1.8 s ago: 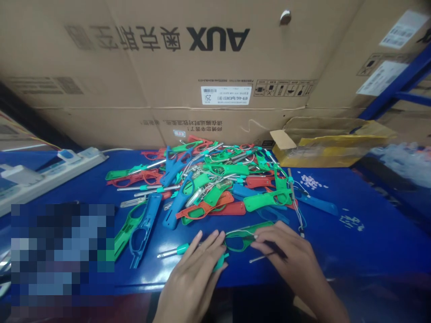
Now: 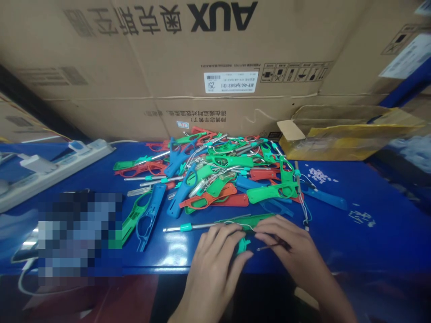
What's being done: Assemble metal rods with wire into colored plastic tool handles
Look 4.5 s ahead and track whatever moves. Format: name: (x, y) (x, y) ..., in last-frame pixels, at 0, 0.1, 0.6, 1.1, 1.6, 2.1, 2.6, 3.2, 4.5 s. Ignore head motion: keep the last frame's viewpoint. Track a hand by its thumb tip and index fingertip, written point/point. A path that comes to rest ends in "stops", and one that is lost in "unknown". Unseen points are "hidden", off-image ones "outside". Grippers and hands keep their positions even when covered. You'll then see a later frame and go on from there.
small teal plastic trigger: (242, 245) (242, 242) (241, 245) (244, 249) (237, 239) (236, 233) (234, 238) (236, 231) (241, 230)
thin dark-handled metal tool: (276, 244) (277, 244) (279, 243) (279, 240) (274, 241) (274, 235) (270, 241) stops
left hand: (246, 251)/(249, 236) (245, 248)/(248, 234) (244, 251)/(248, 236) (245, 255)/(249, 239) (237, 243)/(240, 231) (238, 240)/(237, 226) (234, 243)/(235, 231) (228, 231)/(237, 228) (232, 225)/(235, 230)

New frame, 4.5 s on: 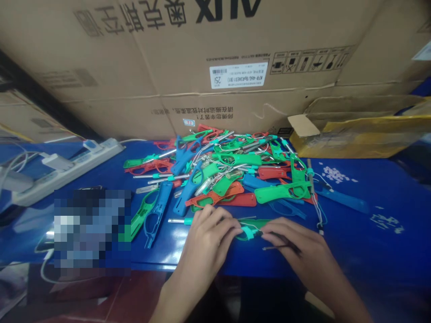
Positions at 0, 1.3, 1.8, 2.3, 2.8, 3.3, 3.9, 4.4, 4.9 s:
green lighter handle with metal rod and wire: (253, 225) (251, 226) (250, 227) (253, 228) (254, 227) (254, 229) (251, 232) stops
small teal plastic trigger: (248, 231) (245, 230) (244, 230) (245, 232) (246, 231) (246, 232) (243, 232) (244, 242) (244, 237)
thin dark-handled metal tool: (281, 247) (276, 248) (273, 242) (268, 247) (266, 253) (265, 253) (270, 250) (273, 270) (275, 270)
left hand: (238, 226)/(242, 230) (238, 225)/(242, 228) (236, 227)/(241, 229) (243, 239)/(245, 228) (242, 239)/(246, 225) (244, 252)/(252, 238) (241, 247)/(235, 218) (241, 247)/(239, 225) (242, 248)/(239, 226)
right hand: (268, 234)/(262, 238) (262, 235)/(254, 235) (264, 237)/(254, 237) (268, 243)/(258, 241) (267, 245)/(255, 239) (266, 245)/(256, 241) (262, 245)/(259, 227) (273, 254)/(260, 247) (268, 249)/(263, 239)

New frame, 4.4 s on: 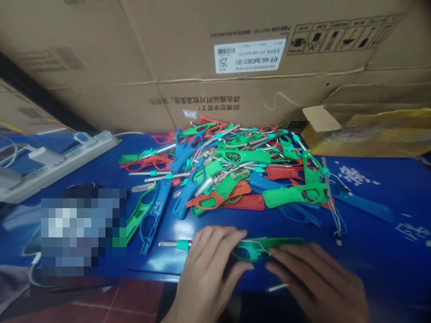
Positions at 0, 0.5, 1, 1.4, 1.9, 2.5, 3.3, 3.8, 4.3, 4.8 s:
green lighter handle with metal rod and wire: (259, 246) (259, 242) (258, 239) (255, 238) (255, 238) (254, 237) (254, 240) (257, 240) (252, 241) (253, 241)
small teal plastic trigger: (251, 251) (252, 246) stops
thin dark-handled metal tool: (284, 285) (288, 287) (279, 263) (268, 251) (266, 254) (269, 251) (267, 250) (274, 241) (270, 240) (268, 242)
left hand: (248, 258)/(247, 234) (249, 259)/(246, 234) (251, 260)/(245, 231) (244, 250)/(245, 232) (243, 250)/(245, 238) (242, 249)/(241, 243) (240, 248)/(243, 241) (242, 248)/(245, 244) (241, 245)/(243, 233) (242, 247)/(245, 241)
right hand: (284, 266)/(269, 258) (279, 262)/(273, 250) (279, 248)/(266, 230) (258, 249)/(253, 233) (259, 251)/(251, 238) (258, 249)/(252, 240) (258, 249)/(251, 239) (265, 232)/(257, 218) (257, 233)/(247, 230) (259, 237)/(253, 240)

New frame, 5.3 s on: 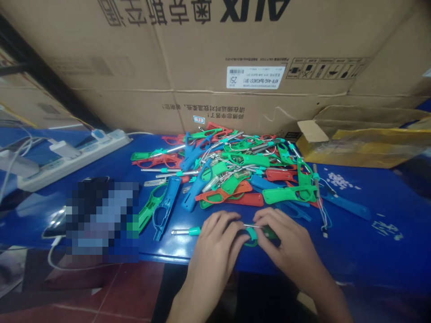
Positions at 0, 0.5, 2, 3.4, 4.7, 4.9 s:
green lighter handle with metal rod and wire: (255, 233) (255, 232) (264, 229) (259, 220) stops
thin dark-handled metal tool: (265, 230) (265, 226) hidden hidden (291, 242) (291, 243)
clear gas cartridge with valve: hidden hidden hidden (255, 236) (246, 229) (246, 230)
left hand: (245, 235)/(248, 230) (243, 229)/(247, 229) (261, 220)/(260, 218) (266, 241)/(267, 240) (248, 227)/(254, 230) (247, 229)/(253, 228)
right hand: (260, 228)/(257, 231) (259, 224)/(262, 232) (241, 177)/(235, 178) unknown

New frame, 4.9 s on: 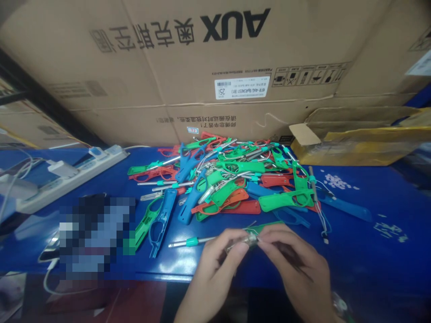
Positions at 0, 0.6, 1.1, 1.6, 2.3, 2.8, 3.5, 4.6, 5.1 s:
thin dark-handled metal tool: (288, 254) (282, 270) (285, 273) (286, 275) hidden hidden hidden (288, 260) hidden
clear gas cartridge with valve: (242, 241) (238, 242) (236, 242) (237, 245) (243, 245) (244, 246) (233, 236) (265, 235) (272, 225)
left hand: (243, 241)/(251, 238) (241, 239)/(249, 231) (238, 237)/(247, 231) (239, 240)/(249, 236) (248, 244)/(255, 231) (247, 242)/(256, 234) (236, 240)/(237, 229) (269, 243)/(273, 232) (267, 229)/(271, 229)
right hand: (261, 242)/(261, 246) (259, 242)/(256, 245) (259, 242)/(254, 247) (261, 242)/(253, 243) (266, 240)/(259, 243) (267, 241)/(260, 242) (259, 243)/(256, 231) (280, 239)/(263, 223) (277, 232)/(267, 217)

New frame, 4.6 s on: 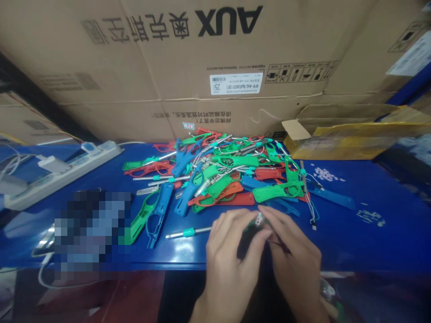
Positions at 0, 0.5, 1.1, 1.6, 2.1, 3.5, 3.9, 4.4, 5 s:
green lighter handle with metal rod and wire: (248, 230) (248, 230) (248, 230) (256, 223) (251, 224) (251, 225) stops
thin dark-handled metal tool: (277, 243) hidden hidden (292, 235) (287, 234) (277, 235) stops
clear gas cartridge with valve: (257, 222) (264, 213) (281, 211) (280, 210) (267, 212) (262, 217) stops
left hand: (260, 228)/(264, 218) (259, 216)/(263, 216) (250, 209)/(253, 209) (249, 215)/(248, 214) (246, 216)/(250, 216) (246, 217)/(252, 219) stops
right hand: (271, 225)/(255, 211) (268, 220)/(260, 206) (278, 217)/(272, 203) (277, 214)/(272, 203) (270, 218)/(261, 208) (266, 222)/(255, 211) (262, 222)/(254, 215) stops

